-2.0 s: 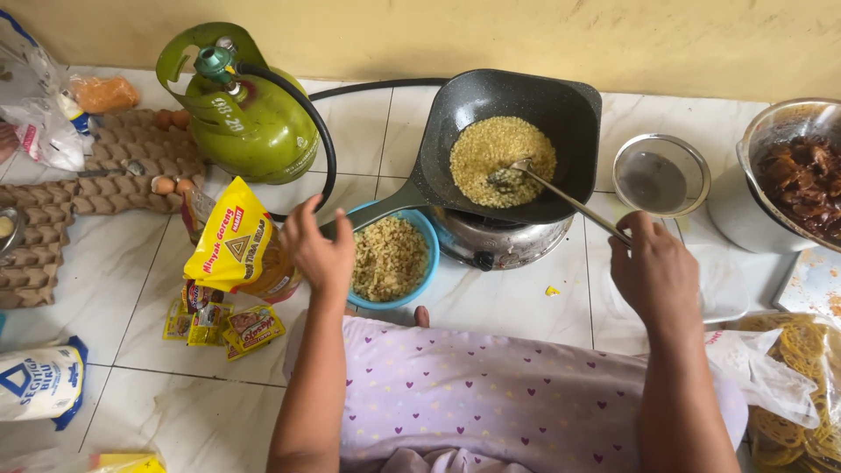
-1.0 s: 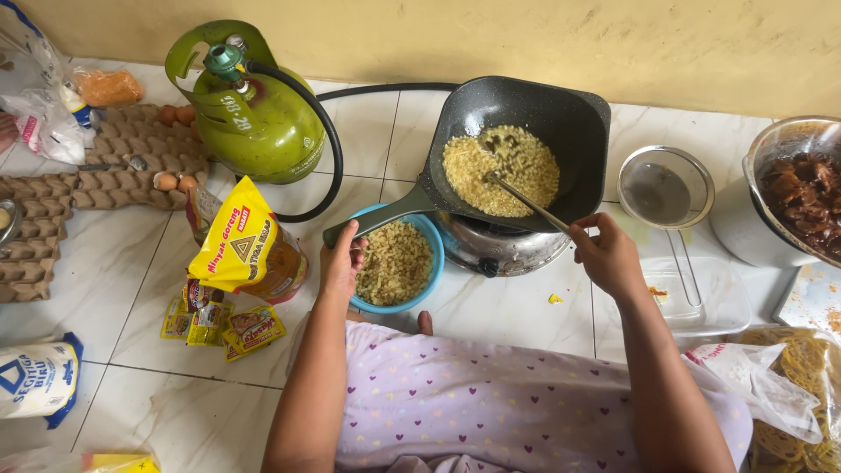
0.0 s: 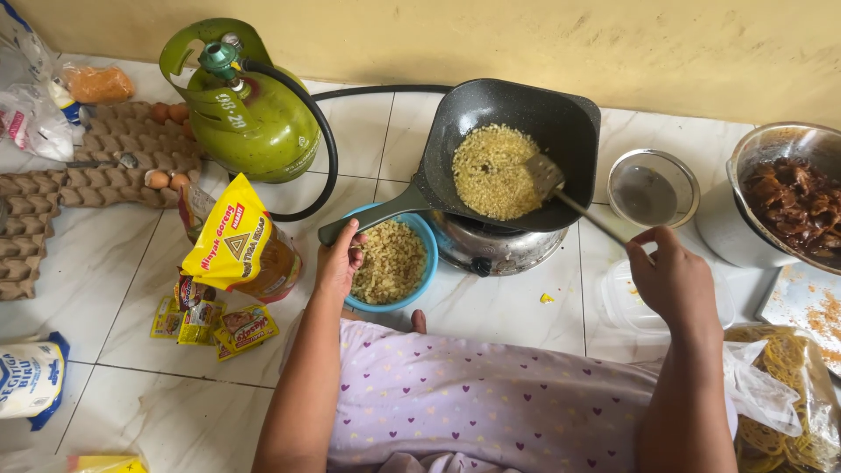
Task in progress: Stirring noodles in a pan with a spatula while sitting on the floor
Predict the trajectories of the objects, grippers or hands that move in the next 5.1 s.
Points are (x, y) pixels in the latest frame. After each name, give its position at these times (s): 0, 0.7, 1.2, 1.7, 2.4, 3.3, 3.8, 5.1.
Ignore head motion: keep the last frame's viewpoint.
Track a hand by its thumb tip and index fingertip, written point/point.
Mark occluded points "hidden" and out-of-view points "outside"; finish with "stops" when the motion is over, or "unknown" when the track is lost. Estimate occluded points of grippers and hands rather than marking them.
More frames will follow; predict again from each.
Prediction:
long-handled metal slotted spatula: (585, 213) (538, 227) (586, 195) (547, 187) (538, 212) (539, 226) (528, 218) (516, 203)
right hand: (633, 249)/(639, 250) (599, 253)/(600, 256) (618, 245)/(629, 235) (572, 229)/(583, 222) (588, 256)/(595, 245) (584, 258)/(585, 251) (586, 261)/(590, 250) (570, 238)/(572, 232)

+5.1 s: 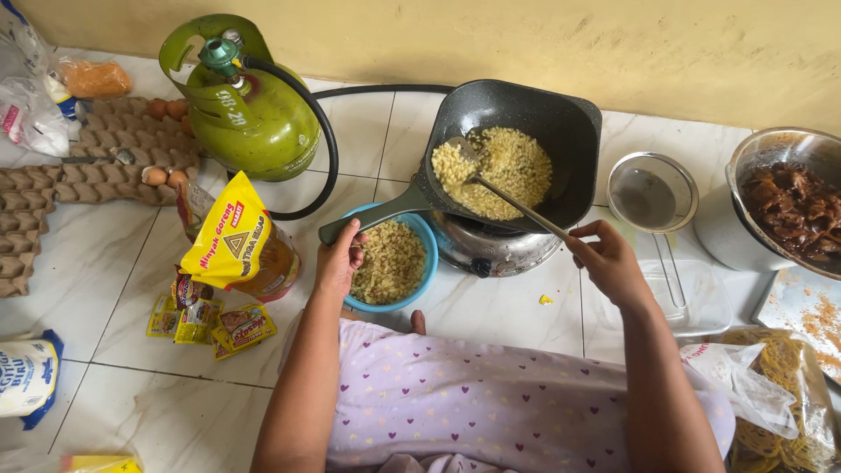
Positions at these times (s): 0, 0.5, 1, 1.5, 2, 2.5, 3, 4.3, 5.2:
long-handled metal slotted spatula: (516, 205) (566, 204) (564, 221) (533, 215) (559, 174) (531, 213) (625, 236) (583, 169) (520, 211)
right hand: (570, 241)/(572, 234) (612, 251)/(618, 241) (617, 261)/(620, 263) (588, 254)/(590, 248) (588, 227)/(596, 212) (578, 258)/(576, 236) (695, 285)/(688, 259) (610, 223)/(621, 218) (574, 253)/(575, 246)

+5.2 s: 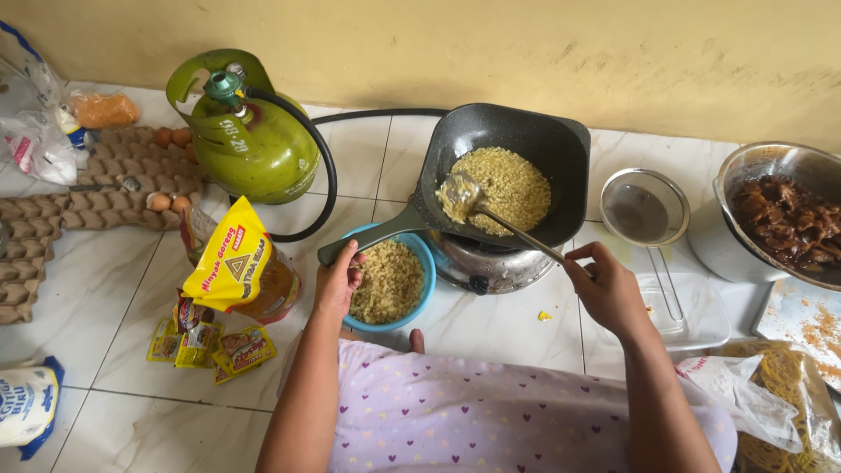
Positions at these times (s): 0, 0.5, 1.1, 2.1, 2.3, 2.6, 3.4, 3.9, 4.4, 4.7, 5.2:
long-handled metal slotted spatula: (514, 230) (598, 221) (534, 231) (548, 196) (517, 209) (509, 216) (562, 194) (527, 228) (591, 251) (539, 218) (566, 201)
right hand: (568, 269)/(569, 263) (641, 263)/(644, 256) (594, 267)/(594, 262) (576, 235)/(582, 230) (554, 241)/(556, 236) (563, 250)/(561, 246) (585, 241)/(590, 230) (582, 270)/(575, 251) (644, 291)/(634, 268) (580, 267)/(581, 246) (594, 247)/(602, 235)

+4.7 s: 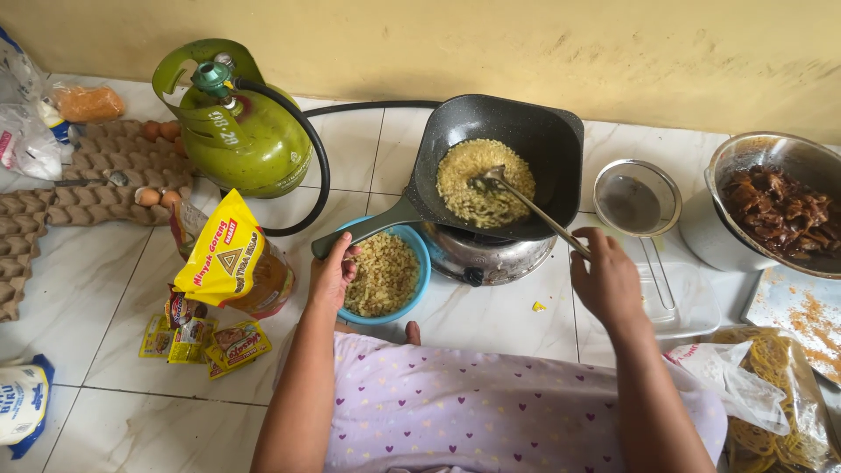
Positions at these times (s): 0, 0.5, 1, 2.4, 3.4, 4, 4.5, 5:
long-handled metal slotted spatula: (535, 209) (562, 192) (516, 215) (529, 231) (549, 191) (521, 222) (603, 249) (537, 216)
right hand: (576, 258)/(577, 236) (589, 237)/(598, 225) (556, 248)/(556, 249) (590, 263)/(586, 259) (569, 234)/(584, 232) (563, 261)/(568, 248) (654, 290)/(659, 283) (570, 260)/(578, 244)

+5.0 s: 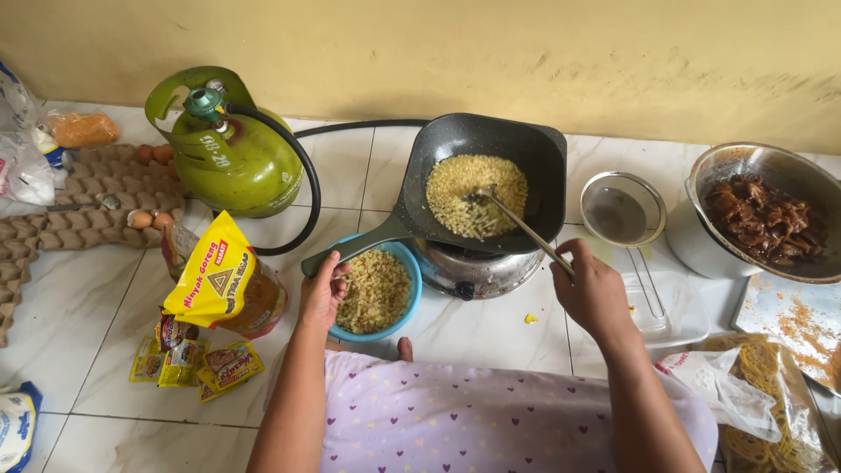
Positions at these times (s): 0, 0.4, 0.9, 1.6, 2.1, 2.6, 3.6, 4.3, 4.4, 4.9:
long-handled metal slotted spatula: (523, 227) (512, 200) (512, 242) (545, 231) (552, 201) (496, 228) (542, 243) (538, 233) (547, 224) (526, 206)
right hand: (557, 270)/(563, 254) (536, 244)/(544, 232) (569, 284)/(564, 263) (592, 273)/(595, 254) (579, 243)/(585, 239) (549, 259)/(546, 254) (588, 270)/(591, 268) (586, 267)/(588, 260) (594, 262)/(596, 256) (556, 242)/(558, 238)

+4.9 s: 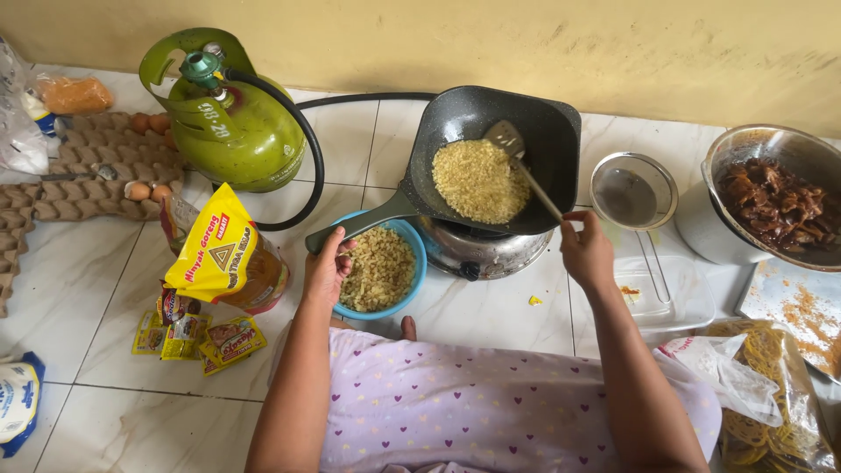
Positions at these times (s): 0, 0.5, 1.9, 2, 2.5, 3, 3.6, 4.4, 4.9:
long-handled metal slotted spatula: (535, 185) (505, 212) (526, 224) (523, 221) (538, 213) (540, 176) (499, 186) (579, 239) (523, 190)
right hand: (564, 224)/(566, 219) (556, 240)/(549, 234) (583, 259)/(582, 251) (581, 256)/(583, 249) (585, 251)/(589, 241) (566, 218)/(570, 208) (534, 234)/(532, 212) (647, 280)/(630, 253) (565, 240)/(562, 223)

